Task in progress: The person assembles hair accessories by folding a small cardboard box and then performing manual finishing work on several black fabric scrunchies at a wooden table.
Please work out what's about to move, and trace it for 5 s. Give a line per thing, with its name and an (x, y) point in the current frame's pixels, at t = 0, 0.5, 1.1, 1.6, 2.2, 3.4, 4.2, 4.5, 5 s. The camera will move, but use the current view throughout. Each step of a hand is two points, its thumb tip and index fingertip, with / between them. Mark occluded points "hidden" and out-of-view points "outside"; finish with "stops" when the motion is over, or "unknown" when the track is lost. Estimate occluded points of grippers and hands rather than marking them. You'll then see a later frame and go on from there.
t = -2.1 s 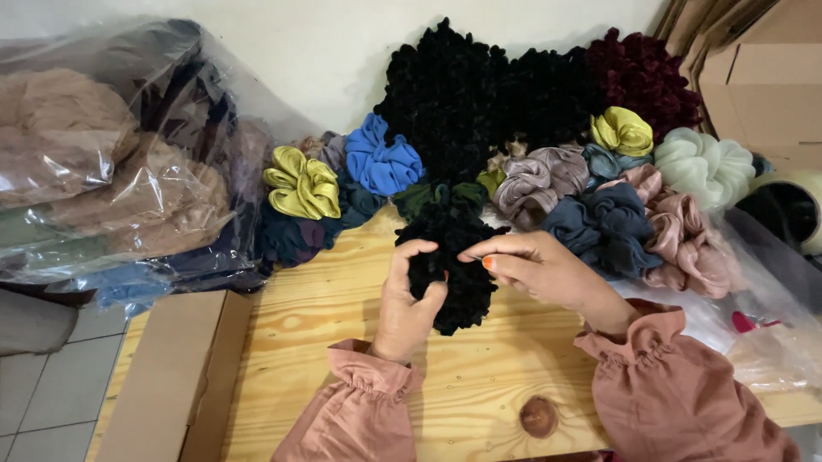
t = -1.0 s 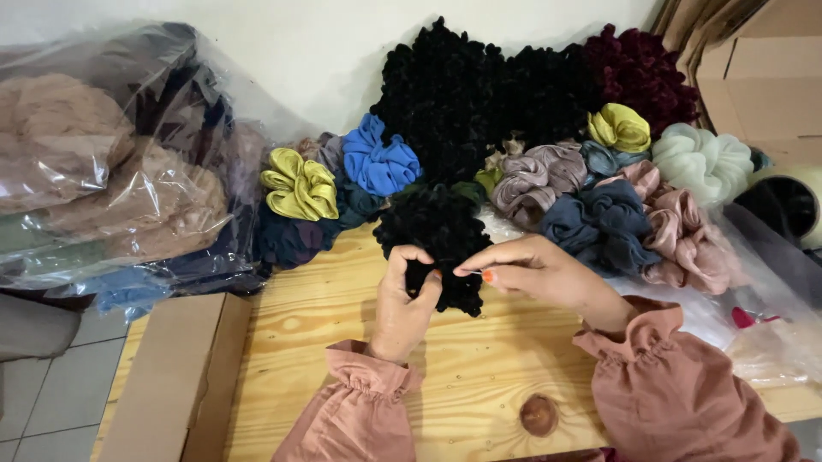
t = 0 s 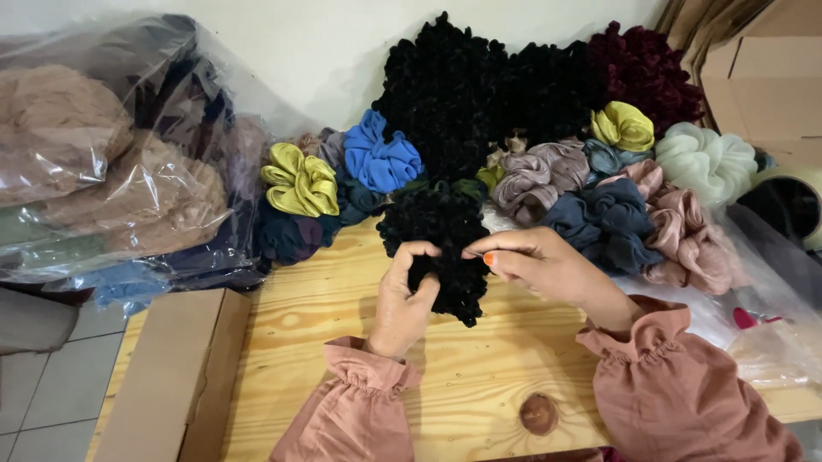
small metal thread snips: (478, 254) (476, 258) (465, 266) (476, 257) (454, 244) (451, 250) (454, 254) (465, 258) (455, 260)
left hand: (429, 275)/(435, 254) (427, 273)/(436, 246) (439, 268)/(421, 255) (431, 279)/(434, 264) (436, 250)/(411, 261) (431, 261)/(403, 228) (418, 253)/(408, 227) (409, 259)/(413, 234) (428, 247)/(416, 264)
right hand: (491, 255)/(468, 245) (486, 261)/(462, 250) (478, 270)/(462, 275) (492, 262)/(463, 253) (462, 242)/(441, 245) (461, 253)/(445, 243) (464, 257)/(445, 251) (474, 259)/(452, 252) (468, 265)/(449, 257)

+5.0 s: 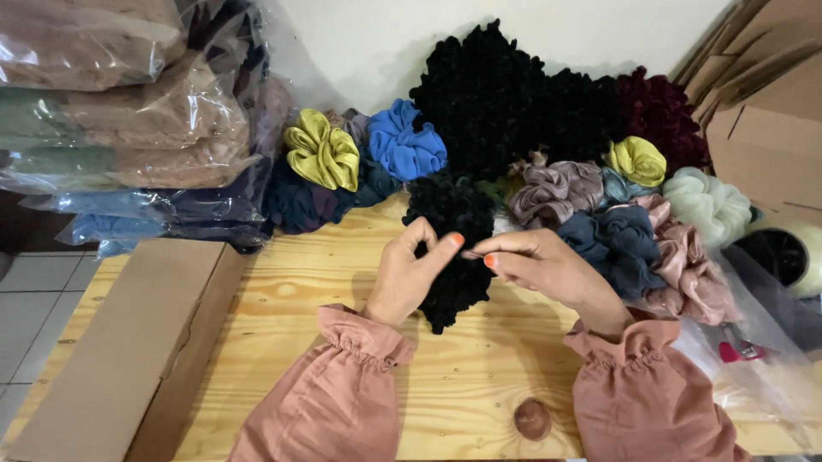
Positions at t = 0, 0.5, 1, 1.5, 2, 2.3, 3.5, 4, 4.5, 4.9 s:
small metal thread snips: (478, 254) (480, 246) (482, 253) (489, 245) (486, 246) (488, 243) (486, 239) (485, 240) (489, 237) (494, 237)
left hand: (454, 237)/(437, 253) (430, 248)/(428, 226) (431, 245)/(441, 237) (447, 245)/(433, 241) (432, 238)/(431, 232) (444, 246)/(441, 229) (438, 252)/(437, 215) (451, 243)/(450, 254) (458, 256)/(439, 243) (451, 255)/(445, 218)
right hand: (491, 261)/(472, 251) (493, 247)/(472, 239) (494, 254)/(470, 251) (502, 251)/(476, 240) (499, 249)/(476, 242) (500, 249)/(477, 236) (497, 240)/(476, 231) (501, 242)/(481, 230) (505, 239)/(485, 226) (509, 241)/(488, 224)

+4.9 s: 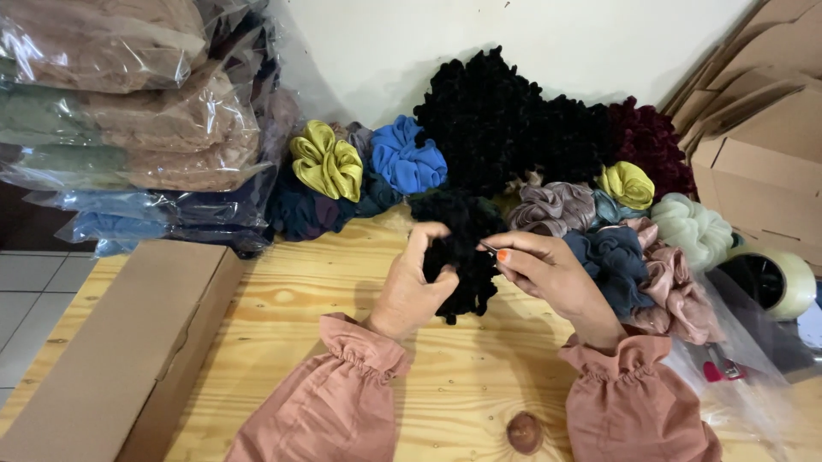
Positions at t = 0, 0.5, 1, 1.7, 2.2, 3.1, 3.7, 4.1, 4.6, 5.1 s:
small metal thread snips: (492, 250) (502, 252) (508, 243) (499, 246) (495, 247) (483, 256) (489, 254) (494, 255) (493, 245) (491, 247)
left hand: (450, 267)/(446, 231) (461, 259)/(441, 259) (458, 264)/(444, 247) (460, 273)/(470, 252) (465, 280)/(472, 266) (457, 257)/(436, 249) (453, 266)/(470, 220) (460, 255)/(454, 265) (447, 258)/(444, 241) (450, 264)/(462, 251)

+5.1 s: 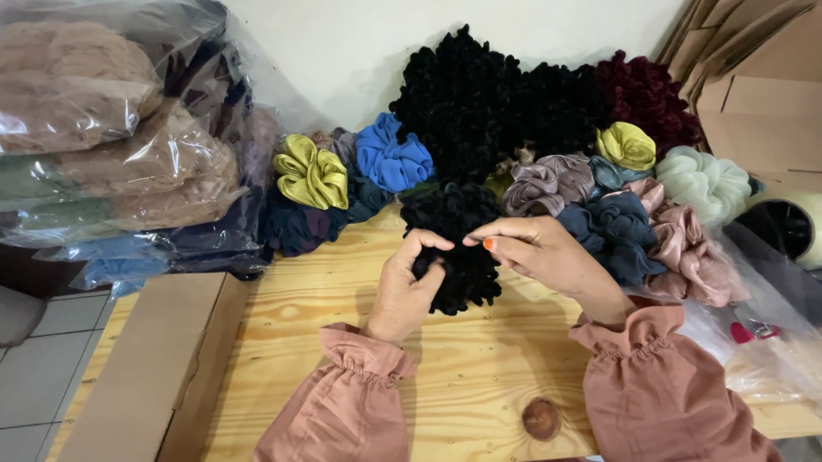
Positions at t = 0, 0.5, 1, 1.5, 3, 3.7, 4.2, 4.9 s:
small metal thread snips: (479, 239) (474, 243) (476, 242) (478, 249) (480, 244) (496, 246) (491, 233) (475, 243)
left hand: (439, 262)/(448, 248) (431, 252)/(417, 237) (437, 260)/(428, 231) (445, 264)/(429, 262) (450, 260)/(431, 220) (445, 255)/(416, 262) (449, 269)/(428, 267) (448, 269)/(443, 229)
right hand: (493, 240)/(469, 232) (488, 247)/(464, 236) (488, 244)/(461, 244) (489, 250)/(461, 249) (491, 245)/(467, 246) (505, 251)/(482, 242) (508, 235)/(483, 226) (484, 241)/(461, 229)

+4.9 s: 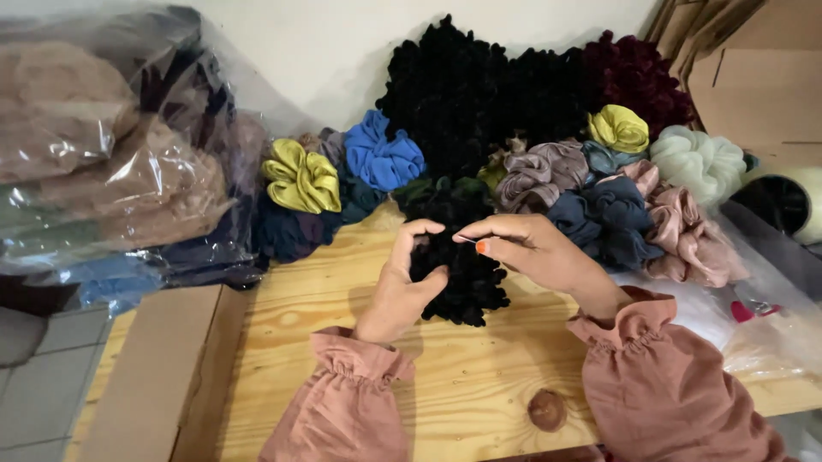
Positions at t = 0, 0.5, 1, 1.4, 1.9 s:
black ruffled scrunchie: (459, 259) (441, 249) (443, 256) stops
left hand: (444, 268)/(436, 228) (432, 260)/(422, 204) (436, 244)/(415, 250) (429, 251)/(417, 248) (436, 268)/(427, 255)
right hand: (478, 239)/(454, 228) (489, 232)/(469, 219) (472, 249)/(454, 239) stops

